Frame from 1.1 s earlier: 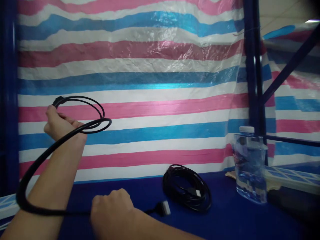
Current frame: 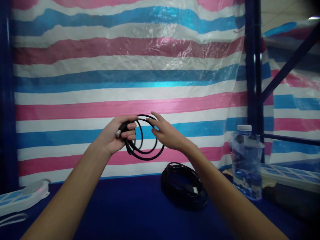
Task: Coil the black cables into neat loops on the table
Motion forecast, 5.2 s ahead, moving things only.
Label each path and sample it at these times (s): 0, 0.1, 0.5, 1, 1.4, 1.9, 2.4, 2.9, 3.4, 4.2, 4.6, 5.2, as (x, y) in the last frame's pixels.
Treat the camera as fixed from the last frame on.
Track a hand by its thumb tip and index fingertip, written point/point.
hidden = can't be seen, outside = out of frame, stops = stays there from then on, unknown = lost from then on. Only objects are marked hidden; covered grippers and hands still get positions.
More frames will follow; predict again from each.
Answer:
black HDMI cable: (143, 137) (138, 129) (146, 127) (143, 141) (140, 126) (154, 115) (142, 128) (141, 147) (143, 132) (133, 122) (131, 134) (153, 124)
left hand: (138, 120)/(132, 122) (128, 117)/(120, 120) (144, 126)/(128, 134) (150, 132)/(138, 131) (134, 113)/(126, 111) (143, 112)/(142, 112) (135, 116)/(136, 114) (140, 119)/(138, 124) (129, 109)/(129, 111) (129, 99)/(143, 104) (136, 101)/(138, 132) (169, 144)/(167, 162)
right hand: (154, 129)/(145, 122) (151, 120)/(147, 115) (149, 125)/(146, 121) (149, 125)/(141, 124) (150, 106)/(147, 108) (177, 93)/(179, 109) (150, 107)/(144, 106) (147, 119)/(134, 113) (148, 112)/(154, 107) (130, 137)/(131, 136) (132, 124)/(133, 138) (158, 98)/(143, 112)

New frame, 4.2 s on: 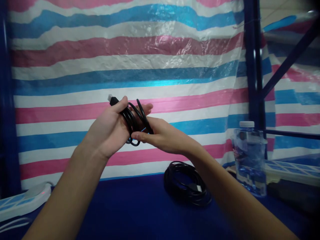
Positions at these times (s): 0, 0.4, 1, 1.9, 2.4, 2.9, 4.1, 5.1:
black HDMI cable: (134, 121) (133, 134) (156, 123) (145, 141) (123, 189) stops
black HDMI cable: (187, 184) (187, 184) (187, 184) (187, 184) (187, 184) (187, 184) (187, 183) (184, 217)
left hand: (130, 99)/(144, 103) (137, 100)/(140, 131) (172, 142)/(171, 161) (152, 127)/(140, 137) (122, 171)/(124, 168) (126, 175)/(127, 170) outside (146, 229)/(146, 218)
right hand: (132, 137)/(133, 136) (134, 124)/(136, 137) (159, 96)/(145, 111) (150, 129)/(145, 99) (127, 173)/(127, 172) unknown

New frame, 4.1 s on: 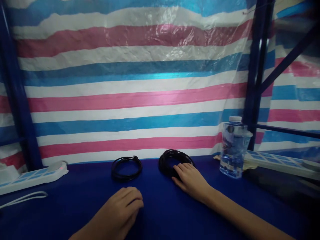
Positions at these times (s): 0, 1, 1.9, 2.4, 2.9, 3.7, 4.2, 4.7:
black HDMI cable: (176, 164) (166, 181) hidden hidden (141, 181) (134, 220) (131, 216) (141, 201)
left hand: (135, 209)/(145, 210) (140, 189)/(141, 186) unknown

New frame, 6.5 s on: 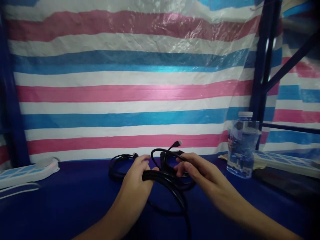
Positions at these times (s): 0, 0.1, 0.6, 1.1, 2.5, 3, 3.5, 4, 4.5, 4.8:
black HDMI cable: (167, 183) (167, 187) (149, 185) (100, 154) (158, 192) (170, 178) (163, 186) (178, 183) (171, 184) (175, 199)
left hand: (156, 171)/(153, 176) (156, 168)/(149, 173) (144, 148)/(142, 149) (122, 129)/(118, 126) (152, 166)/(152, 172) (152, 153)/(149, 155) (147, 158)/(147, 162) (164, 180)/(162, 179) (166, 174)/(157, 171) (176, 208)/(169, 191)
right hand: (184, 162)/(177, 164) (184, 172)/(173, 169) (179, 177)/(171, 168) (193, 155)/(191, 161) (145, 228)/(151, 171) (184, 166)/(177, 159) (176, 195)/(168, 166) (187, 168)/(181, 172) (180, 176)/(181, 155) (184, 178)/(173, 166)

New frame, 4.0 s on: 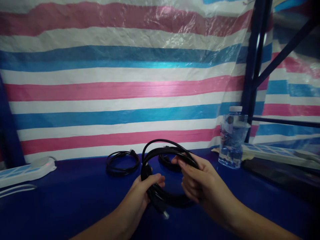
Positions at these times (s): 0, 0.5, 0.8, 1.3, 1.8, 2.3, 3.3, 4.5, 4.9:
black HDMI cable: (170, 175) (163, 175) (166, 188) (193, 186) (196, 174) (171, 185) (165, 179) (120, 159) (119, 161)
left hand: (158, 172)/(156, 173) (159, 166)/(151, 164) (167, 196)/(162, 182) (164, 180)/(165, 197) (161, 196)/(169, 192) (163, 174)/(178, 187) (163, 178)/(164, 178) (120, 152)/(118, 151) (121, 154)/(124, 146)
right hand: (178, 160)/(173, 164) (172, 168)/(174, 149) (176, 170)/(166, 159) (183, 156)/(176, 152) unknown

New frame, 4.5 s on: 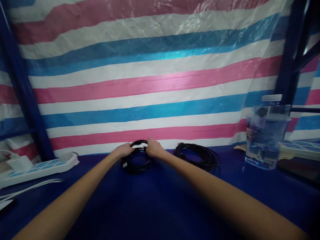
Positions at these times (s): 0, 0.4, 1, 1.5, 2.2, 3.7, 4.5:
black cable with plugs: (196, 155) (196, 155) (196, 155) (196, 157) (200, 62) (154, 113) (114, 161)
left hand: (134, 148)/(133, 148) (136, 150)/(138, 143) (133, 139)/(135, 139) (144, 129)/(147, 131) (171, 47)/(171, 65) (86, 11)/(92, 15) (58, 72)/(83, 71)

